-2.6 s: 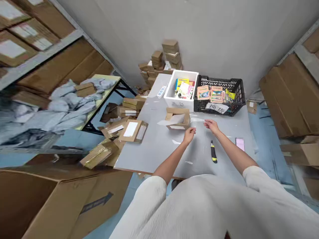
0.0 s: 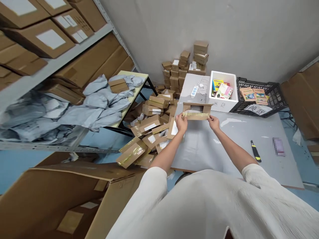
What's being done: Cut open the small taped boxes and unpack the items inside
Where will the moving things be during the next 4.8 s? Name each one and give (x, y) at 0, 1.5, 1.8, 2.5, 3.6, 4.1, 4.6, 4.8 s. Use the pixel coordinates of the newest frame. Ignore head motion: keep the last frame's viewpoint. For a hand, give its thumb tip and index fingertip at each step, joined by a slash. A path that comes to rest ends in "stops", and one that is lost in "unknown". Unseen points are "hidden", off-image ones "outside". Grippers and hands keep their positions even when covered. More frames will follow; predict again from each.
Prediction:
small taped box with white label: (173, 129) (190, 131) (202, 133) (219, 136) (220, 135) stops
left hand: (185, 116)/(183, 113) (182, 135)/(182, 129) (196, 137)/(196, 130) (222, 140)/(220, 132) (218, 132)/(213, 124) (216, 135)/(214, 129) unknown
right hand: (208, 116)/(207, 116) (193, 134)/(196, 129) (208, 137)/(206, 134) (234, 141)/(233, 136) (234, 134)/(236, 128) (235, 136)/(236, 133) (235, 139)/(236, 130) (235, 138)/(235, 134)

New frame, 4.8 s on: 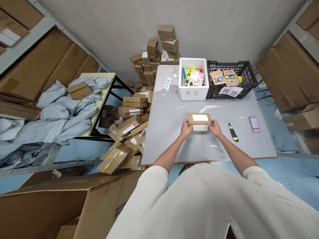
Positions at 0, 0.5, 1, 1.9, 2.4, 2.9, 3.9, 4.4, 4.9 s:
small taped box with white label: (200, 122) (200, 128) (201, 129) (201, 124) (191, 120) (181, 122) (183, 124) (186, 127) (202, 128)
right hand: (209, 125)/(210, 121) (208, 130)/(211, 121) (207, 127)/(212, 117) (212, 123)/(210, 123) (193, 124)/(192, 119) (186, 128)/(188, 117) (187, 131)/(186, 125) (193, 133)/(192, 127) (211, 134)/(209, 129)

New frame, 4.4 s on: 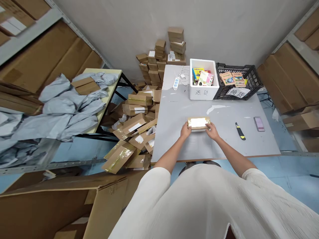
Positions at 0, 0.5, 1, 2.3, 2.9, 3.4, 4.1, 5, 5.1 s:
small taped box with white label: (198, 124) (213, 125) (215, 125) (214, 123) (212, 124) (212, 124) (212, 125) (216, 125) (217, 124)
black and yellow utility knife: (240, 131) (240, 131) (239, 128) (220, 121) (216, 122) (215, 122) (216, 122) (234, 122) (235, 123)
left hand: (191, 126)/(189, 122) (205, 128)/(204, 124) (207, 128)/(205, 124) (208, 131)/(211, 127) (206, 131)/(211, 127) (207, 131)/(211, 127) (207, 132)/(210, 127) (210, 129)/(211, 126) (214, 129)/(214, 125)
right hand: (206, 130)/(204, 124) (222, 130)/(220, 126) (238, 131)/(237, 128) (223, 123)/(219, 121) (217, 123)/(214, 122) (217, 123)/(214, 123) (219, 123)/(217, 124) (238, 123)/(235, 124) (238, 124)/(235, 124)

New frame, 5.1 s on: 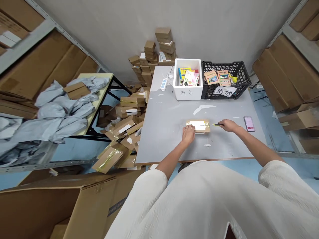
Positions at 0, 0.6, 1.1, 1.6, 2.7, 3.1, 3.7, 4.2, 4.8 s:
black and yellow utility knife: (218, 125) (218, 125) (214, 124) (220, 130) (222, 134) (219, 130) (217, 130) (215, 130) (221, 125)
left hand: (194, 132)/(196, 128) (203, 131)/(204, 127) (203, 131)/(204, 126) (203, 131)/(204, 127) (202, 132)/(204, 127) (203, 124)/(205, 120) (203, 126)/(205, 122) stops
right hand: (220, 126)/(218, 126) (220, 128)/(218, 128) (217, 126)/(215, 126) (218, 131)/(219, 132) (219, 134)/(220, 135) (221, 130)/(219, 131) (218, 132)/(215, 128) (217, 132)/(215, 127) (222, 127)/(220, 122)

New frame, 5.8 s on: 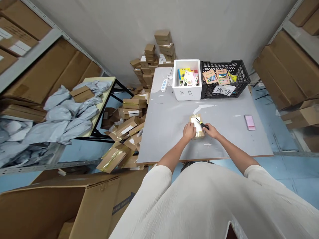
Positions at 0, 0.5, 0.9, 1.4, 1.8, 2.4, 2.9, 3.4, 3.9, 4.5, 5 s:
black and yellow utility knife: (204, 125) (208, 122) (208, 124) (214, 125) (212, 126) (211, 129) (210, 133) (212, 130) (210, 131) (218, 128) (215, 130)
left hand: (195, 128)/(194, 125) (199, 135)/(199, 122) (198, 133)/(201, 122) (197, 133)/(200, 127) (196, 133)/(199, 129) (195, 134)/(199, 129) (196, 134)/(200, 128) (196, 127)/(199, 122) (197, 127)/(200, 121) (197, 128)/(200, 121) (190, 135)/(188, 125)
right hand: (203, 128)/(203, 127) (207, 124)/(207, 123) (207, 125)/(207, 126) (215, 127)/(215, 128) (215, 127)/(213, 128) (212, 131)/(213, 133) (209, 133)/(212, 135) (213, 131)/(211, 130) (211, 133)/(209, 129) (220, 131)/(219, 128) (215, 134)/(216, 132)

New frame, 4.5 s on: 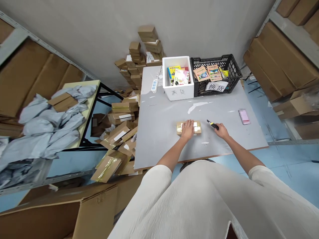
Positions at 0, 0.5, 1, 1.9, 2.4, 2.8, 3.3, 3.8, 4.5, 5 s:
small taped box with white label: (189, 128) (190, 129) (195, 128) (196, 130) (195, 128) (193, 129) (192, 130) (192, 130) (196, 129) (197, 130)
black and yellow utility knife: (213, 125) (211, 128) (208, 127) (212, 127) (205, 120) (196, 128) (193, 128) (195, 127) (207, 126) (217, 125)
left hand: (193, 128)/(194, 120) (186, 135)/(183, 125) (186, 126)/(182, 122) (187, 131)/(182, 124) (185, 130)/(185, 125) (186, 131)/(185, 125) (185, 131)/(185, 125) (186, 131)/(187, 126) stops
right hand: (216, 129)/(214, 125) (212, 132)/(212, 129) (206, 125)/(207, 124) (209, 124)/(210, 124) (207, 123)/(205, 122) (197, 129)/(196, 129) (193, 129)/(193, 129) (194, 129)/(195, 129) (206, 128)/(208, 128) (217, 128)/(216, 128)

